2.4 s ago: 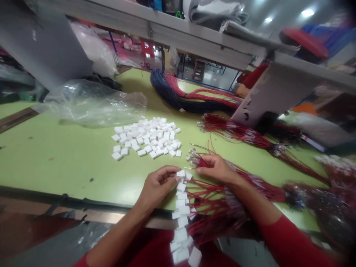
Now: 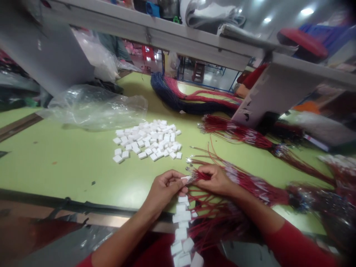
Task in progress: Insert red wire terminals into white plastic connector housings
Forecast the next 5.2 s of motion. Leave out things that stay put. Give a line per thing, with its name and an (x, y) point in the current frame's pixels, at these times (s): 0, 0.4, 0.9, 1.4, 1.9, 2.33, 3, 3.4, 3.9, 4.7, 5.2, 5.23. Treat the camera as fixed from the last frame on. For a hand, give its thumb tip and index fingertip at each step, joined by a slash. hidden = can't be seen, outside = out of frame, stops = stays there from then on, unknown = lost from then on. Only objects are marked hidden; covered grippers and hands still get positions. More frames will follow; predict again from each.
bundle of red wires with metal terminals: (201, 176) (200, 164) (202, 165) (203, 166) (201, 171) (202, 164) (203, 167) (202, 167) (201, 169) (205, 164) (201, 164) (201, 164)
white plastic connector housing: (179, 156) (179, 155) (182, 166) (183, 171) (186, 177) (187, 178) hidden hidden hidden hidden hidden hidden
white plastic connector housing: hidden hidden hidden (173, 155) (173, 155) (173, 155) (186, 171) (186, 172) (191, 177) (190, 188) stops
left hand: (188, 179)/(186, 179) (183, 158)/(180, 158) (182, 169)/(182, 167) (181, 175)/(183, 169) (186, 180)/(189, 177) (170, 155)/(176, 155) (186, 174)/(188, 170) (187, 174)/(190, 171) (190, 180)/(196, 175) (190, 187)/(195, 187) (166, 158)/(169, 156) (168, 159)/(170, 156)
right hand: (194, 182)/(199, 183) (194, 170)/(198, 174) (197, 169)/(194, 167) (196, 174)/(195, 175) (193, 177)/(194, 180) (196, 169)/(199, 175) (197, 172)/(198, 175) (197, 172)/(197, 177) (194, 175)/(198, 180) (204, 168)/(203, 170) (196, 168)/(196, 168) (195, 168)/(196, 168)

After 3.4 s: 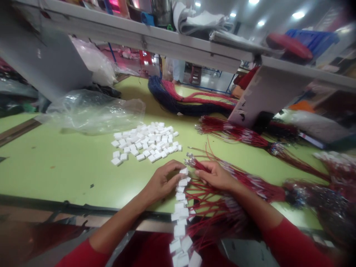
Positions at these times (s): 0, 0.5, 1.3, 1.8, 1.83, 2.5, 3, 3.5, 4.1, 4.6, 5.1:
white plastic connector housing: (184, 171) (188, 177) (188, 187) (188, 185) (188, 185) (188, 185) (188, 185) (188, 185) hidden hidden hidden
white plastic connector housing: hidden hidden (164, 155) (166, 158) (167, 158) (172, 160) (181, 170) (180, 171) (184, 178) (184, 177) hidden
white plastic connector housing: hidden hidden hidden hidden hidden hidden hidden hidden (159, 157) (169, 162) (179, 167)
left hand: (184, 174)/(188, 171) (188, 180)/(193, 175) (187, 186)/(192, 186) (164, 159)/(167, 157) (165, 160)/(167, 158) (172, 162)/(174, 160) (179, 173)/(183, 167) (178, 174)/(183, 168) (184, 179)/(186, 176) (161, 159)/(166, 158) (178, 166)/(180, 163)
right hand: (193, 172)/(194, 176) (191, 175)/(195, 180) (201, 168)/(200, 170) (193, 167)/(193, 168) (192, 168)/(193, 168) (193, 168)/(191, 167) (194, 169)/(191, 172) (192, 171)/(198, 179) (193, 172)/(195, 177) (192, 170)/(194, 175) (195, 169)/(195, 173)

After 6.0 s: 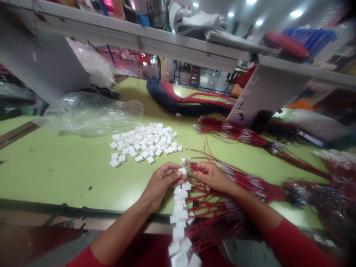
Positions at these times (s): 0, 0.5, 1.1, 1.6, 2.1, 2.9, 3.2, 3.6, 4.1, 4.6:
white plastic connector housing: (182, 171) (187, 175) (187, 179) hidden hidden hidden hidden hidden hidden hidden
white plastic connector housing: hidden hidden (150, 159) (152, 158) (180, 168) (181, 172) (180, 174) (181, 174) (187, 178) hidden
left hand: (183, 172)/(180, 169) (188, 176)/(181, 173) (177, 174)/(176, 171) (155, 161)/(159, 160) (179, 168)/(178, 166) (182, 172)/(180, 168) (181, 175)/(180, 170) (183, 175)/(182, 172) (187, 178)/(184, 174) (184, 149)/(181, 135)
right hand: (191, 173)/(194, 176) (191, 174)/(194, 178) (194, 170)/(196, 173) (191, 170)/(195, 176) (193, 169)/(196, 175) (193, 173)/(193, 177) (192, 176)/(190, 176) (193, 177)/(192, 178) (192, 178)/(194, 182) (195, 165)/(196, 170)

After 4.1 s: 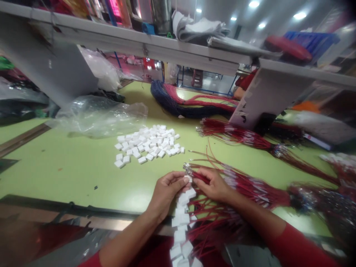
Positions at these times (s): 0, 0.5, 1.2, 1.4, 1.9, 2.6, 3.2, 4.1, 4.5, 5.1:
bundle of red wires with metal terminals: (199, 177) (202, 165) (197, 171) (197, 170) (199, 170) (198, 174) (200, 168) (201, 168) (200, 171) (199, 171)
white plastic connector housing: hidden hidden (165, 165) (168, 166) (174, 165) (181, 176) (183, 176) hidden hidden hidden
left hand: (189, 179)/(185, 176) (186, 151)/(183, 137) (167, 167)/(167, 160) (166, 165)/(168, 164) (174, 169)/(175, 167) (181, 181)/(180, 175) (176, 177)/(176, 170) (186, 179)/(188, 177) stops
right hand: (194, 180)/(195, 184) (197, 167)/(197, 172) (192, 176)/(194, 178) (192, 176)/(196, 178) (192, 177)/(198, 178) (192, 181)/(197, 181) (194, 175)/(196, 176) (197, 174)/(198, 174) (196, 176)/(203, 179) (196, 178)/(199, 180)

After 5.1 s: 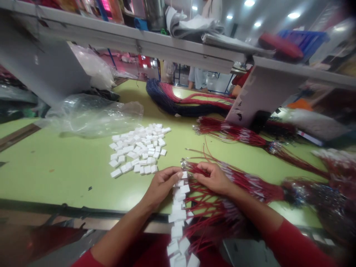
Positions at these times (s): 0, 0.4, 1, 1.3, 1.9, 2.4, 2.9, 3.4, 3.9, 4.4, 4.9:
white plastic connector housing: hidden hidden hidden hidden (154, 169) (155, 168) (159, 168) (173, 170) (178, 172) (181, 178) hidden
left hand: (182, 174)/(186, 173) (183, 174)/(185, 174) (183, 174)/(186, 173) (184, 175)/(188, 173) (187, 177)/(189, 179) (154, 170)/(156, 169) (165, 169)/(164, 171) (175, 169)/(173, 166) (181, 171)/(179, 166) (183, 180)/(180, 176) (146, 168)/(146, 171)

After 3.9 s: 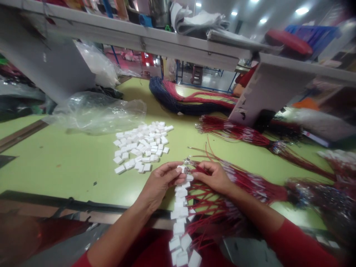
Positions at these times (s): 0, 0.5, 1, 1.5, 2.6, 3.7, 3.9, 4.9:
bundle of red wires with metal terminals: (197, 169) (197, 170) (197, 167) (200, 168) (200, 177) (198, 167) (197, 169) (199, 174)
white plastic connector housing: (181, 169) (184, 176) hidden hidden hidden hidden hidden hidden
white plastic connector housing: hidden hidden hidden (175, 172) (183, 177) hidden hidden hidden
white plastic connector housing: hidden hidden hidden (161, 159) (161, 159) (171, 165) (177, 171) (184, 178)
left hand: (183, 169)/(181, 164) (185, 177)/(183, 173) (149, 165)/(149, 168) (171, 173)/(171, 173) (184, 177)/(184, 177) (172, 166)/(172, 163) (177, 174)/(177, 169) (187, 180)/(185, 178)
right hand: (192, 174)/(198, 176) (192, 175)/(195, 177) (192, 172)/(192, 176) (193, 173)/(197, 176) (196, 181)/(197, 184) (193, 171)/(191, 172) (193, 173)/(194, 176) (193, 176)/(193, 178)

